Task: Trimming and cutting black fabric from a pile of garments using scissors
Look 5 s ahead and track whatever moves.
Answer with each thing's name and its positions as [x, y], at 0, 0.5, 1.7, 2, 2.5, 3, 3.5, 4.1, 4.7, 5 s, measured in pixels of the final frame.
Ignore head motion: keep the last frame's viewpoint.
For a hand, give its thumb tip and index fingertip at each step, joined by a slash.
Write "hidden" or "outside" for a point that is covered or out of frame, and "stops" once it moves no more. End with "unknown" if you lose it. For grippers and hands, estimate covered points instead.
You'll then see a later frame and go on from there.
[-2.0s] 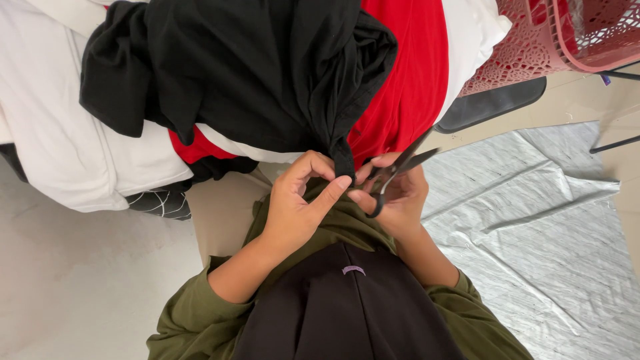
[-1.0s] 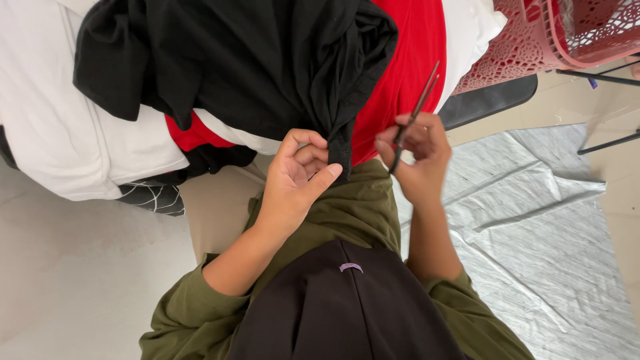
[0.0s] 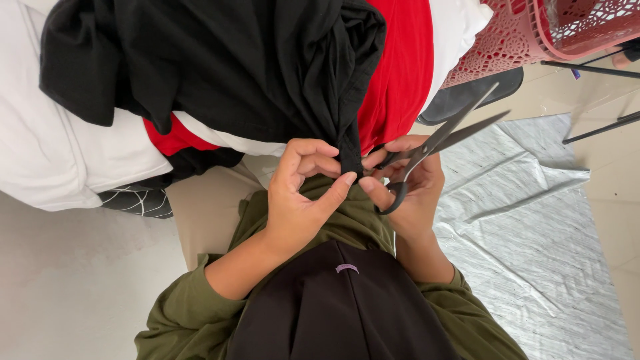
black-handled scissors: [422, 151] [425, 151] [330, 217] [324, 206] [320, 198] [318, 196] [317, 195] [423, 138] [384, 149] [382, 144]
left hand: [350, 177]/[331, 151] [345, 177]/[351, 165] [290, 170]/[287, 165] [292, 174]/[292, 168] [296, 180]/[296, 173] [295, 179]/[296, 173] [295, 178]/[296, 171] [126, 211]/[99, 182] [337, 178]/[327, 160] [342, 177]/[335, 169]
right hand: [366, 178]/[394, 145] [370, 173]/[396, 149] [346, 266]/[323, 239] [330, 254]/[313, 227] [325, 247]/[308, 219] [321, 247]/[306, 217] [318, 244]/[306, 216] [399, 171]/[396, 151] [349, 178]/[363, 151] [345, 175]/[359, 150]

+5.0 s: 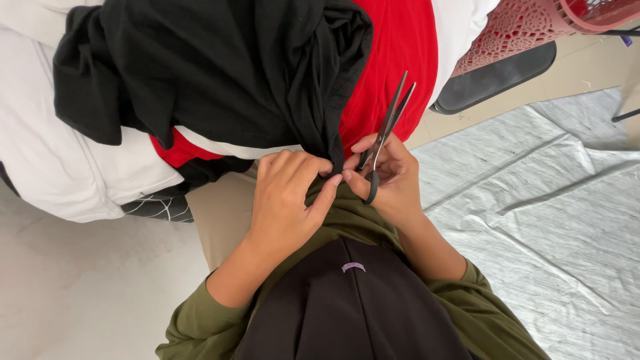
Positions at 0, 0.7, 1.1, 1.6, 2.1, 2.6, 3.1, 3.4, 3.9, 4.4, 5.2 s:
black-handled scissors: [381, 141] [389, 147] [387, 151] [380, 161] [369, 169] [371, 175] [323, 221] [313, 216] [299, 205] [297, 202] [328, 180]
black garment: [235, 70] [234, 71] [236, 71] [231, 74] [230, 75] [228, 74] [225, 77] [223, 78] [220, 78] [221, 76] [227, 64]
left hand: [337, 179]/[328, 171] [336, 179]/[326, 178] [334, 180]/[323, 181] [310, 177]/[299, 182] [310, 183]/[297, 164] [319, 186]/[323, 170] [269, 172]/[265, 167] [268, 180]/[262, 177] [268, 184]/[262, 181] [267, 183]/[262, 180] [120, 214]/[117, 211]
right hand: [344, 175]/[357, 148] [350, 180]/[362, 147] [353, 182]/[364, 153] [342, 194]/[350, 166] [331, 188]/[346, 165] [333, 194]/[347, 171] [345, 263]/[324, 238] [324, 254]/[312, 232] [309, 246]/[300, 221] [303, 242]/[297, 217] [337, 207]/[318, 182]

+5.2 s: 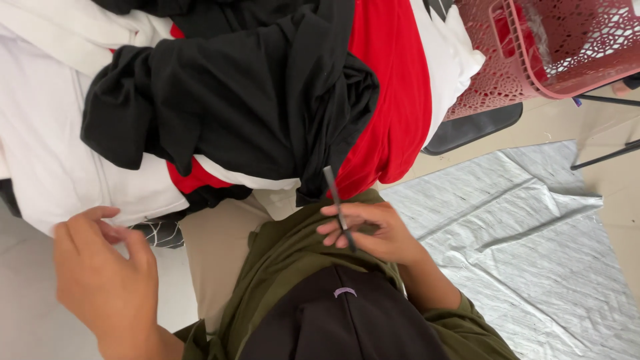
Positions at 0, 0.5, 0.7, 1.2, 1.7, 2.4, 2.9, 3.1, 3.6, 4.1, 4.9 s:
black-handled scissors: [339, 212] [411, 158] [448, 110] [349, 35] [344, 32] stops
black garment: [255, 100] [257, 101] [252, 98] [220, 94] [225, 101] [220, 103] [224, 101] [224, 102] [223, 98] [226, 108] [228, 114]
left hand: [133, 232]/[132, 229] [316, 198]/[309, 184] [272, 225]/[271, 197] [186, 229]/[208, 207] [219, 212]/[253, 197] [195, 224]/[230, 201] [192, 221]/[222, 212] [179, 237]/[217, 229] [90, 222]/[131, 230] [21, 264]/[59, 276] [310, 207]/[310, 203]
right hand: [343, 238]/[328, 213] [398, 187]/[408, 166] [425, 138]/[447, 121] [352, 64]/[344, 44] [284, 213]/[267, 191] [289, 179]/[273, 171] [305, 185]/[308, 155] [330, 174]/[323, 160] [366, 170]/[369, 173] [377, 168]/[374, 180] [311, 148]/[320, 158]

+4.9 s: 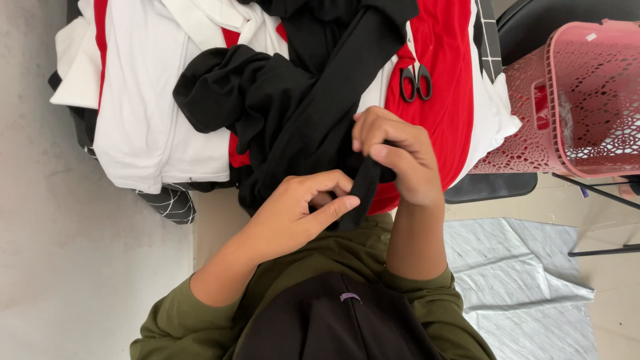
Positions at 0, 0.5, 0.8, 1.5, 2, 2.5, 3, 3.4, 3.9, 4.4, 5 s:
black-handled scissors: [415, 65] [413, 62] [415, 69] [423, 244] [415, 231] [414, 230] [412, 230] stops
left hand: [353, 202]/[352, 200] [356, 198]/[363, 199] [357, 197]/[361, 196] [376, 199]/[382, 175] [373, 204]/[380, 179] [376, 208]/[382, 185] [377, 211]/[381, 185] [380, 211]/[383, 187] [383, 215]/[383, 196] [384, 218]/[383, 201] [385, 220]/[383, 205]
right hand: [377, 148]/[376, 161] [412, 87]/[412, 76] [408, 91]/[423, 74] [424, 254]/[438, 235] [418, 244]/[426, 225] [418, 243]/[426, 225] [417, 243]/[423, 223] [416, 247]/[421, 224] [406, 245]/[420, 226] [407, 246]/[419, 227] [411, 246]/[419, 226]

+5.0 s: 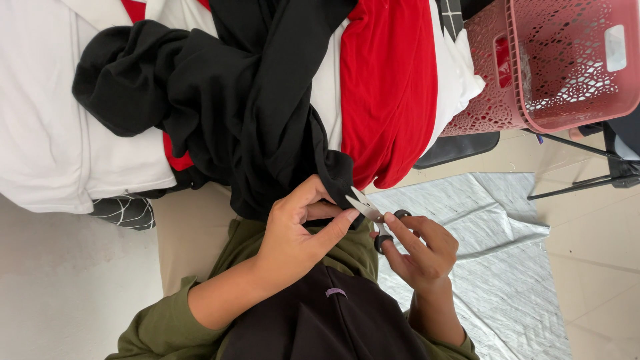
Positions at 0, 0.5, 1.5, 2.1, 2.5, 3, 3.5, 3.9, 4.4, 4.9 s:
black-handled scissors: [379, 219] [382, 225] [382, 231] [383, 232] [382, 230] [379, 227] [373, 225] [409, 208] [396, 212] [407, 206]
black garment: [245, 98] [245, 99] [247, 105] [248, 108] [248, 108] [247, 104] [245, 99] [246, 100] [248, 100] [259, 107]
left hand: [352, 215]/[348, 199] [342, 209]/[340, 185] [348, 220]/[343, 202] [351, 222]/[350, 202] [354, 221]/[351, 205] [352, 221]/[348, 205] [349, 217]/[350, 197] [356, 220]/[357, 199] [353, 199]/[355, 195] [303, 137]/[326, 144]
right hand: [384, 232]/[389, 212] [380, 238]/[394, 219] [383, 242]/[394, 227] [388, 244]/[395, 229] [390, 243]/[395, 227] [386, 241]/[391, 225] [377, 237]/[385, 218] [376, 238]/[401, 197] [360, 226]/[385, 201] [368, 226]/[387, 202]

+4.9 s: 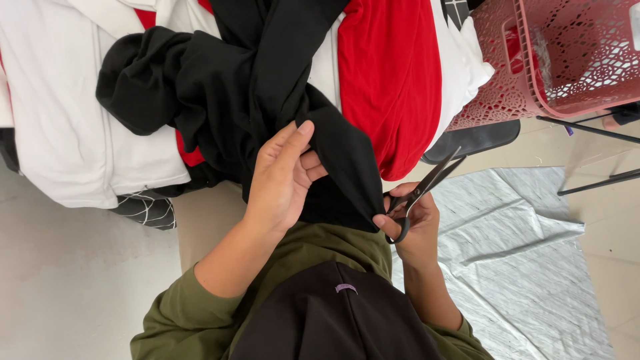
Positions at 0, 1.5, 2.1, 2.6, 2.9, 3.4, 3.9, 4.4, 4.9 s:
black-handled scissors: [414, 196] [452, 147] [444, 145] [463, 156] [472, 163] [480, 166] [473, 164] [474, 115] [381, 38]
black garment: [262, 102] [306, 41] [298, 41] [309, 46] [273, 61] [243, 64] [222, 57] [201, 62] [198, 67]
left hand: [303, 128]/[326, 133] [295, 84]/[306, 51] [357, 153]/[349, 96] [349, 151]/[336, 92] [176, 172]/[160, 130] [118, 186]/[123, 195] [111, 173]/[136, 177] [41, 198]/[78, 198] [79, 196]/[111, 190]
right hand: [375, 217]/[394, 193] [415, 165]/[431, 147] [411, 163]/[427, 148] [434, 165]/[449, 150] [442, 174]/[460, 151] [480, 179]/[477, 152] [469, 169]/[464, 154] [452, 128]/[476, 121] [391, 67]/[396, 56]

